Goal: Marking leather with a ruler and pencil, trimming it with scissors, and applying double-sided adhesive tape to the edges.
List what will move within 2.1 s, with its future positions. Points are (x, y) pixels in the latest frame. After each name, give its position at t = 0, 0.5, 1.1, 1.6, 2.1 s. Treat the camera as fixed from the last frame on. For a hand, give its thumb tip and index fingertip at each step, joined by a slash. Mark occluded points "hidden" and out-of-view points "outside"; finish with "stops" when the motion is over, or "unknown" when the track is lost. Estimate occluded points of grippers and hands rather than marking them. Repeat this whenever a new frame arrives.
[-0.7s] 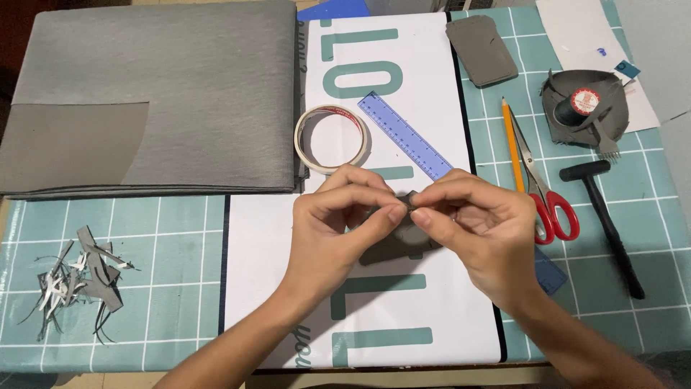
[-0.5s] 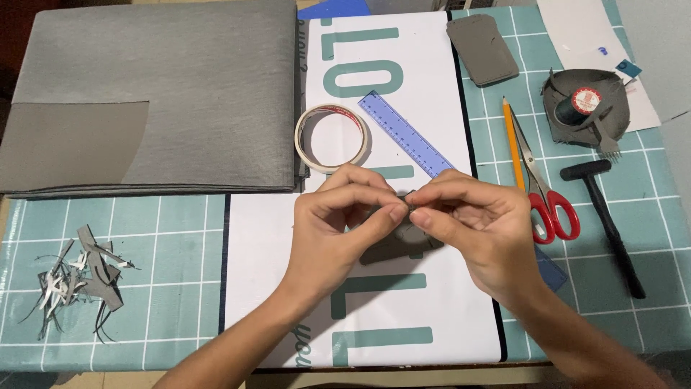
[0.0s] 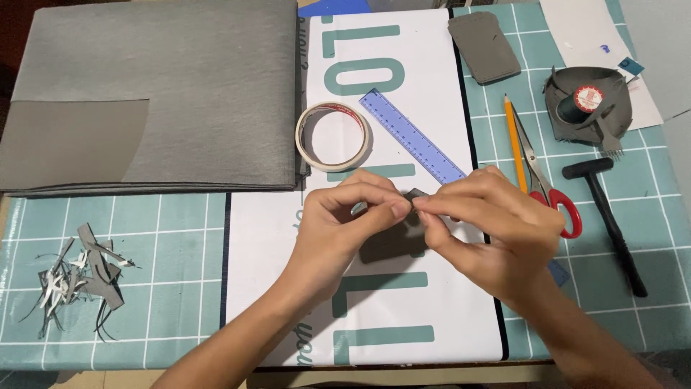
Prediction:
left hand: (406, 208)/(408, 210) (405, 204)/(408, 197) (404, 203)/(404, 203) (408, 202)/(408, 195) (402, 199)/(407, 192)

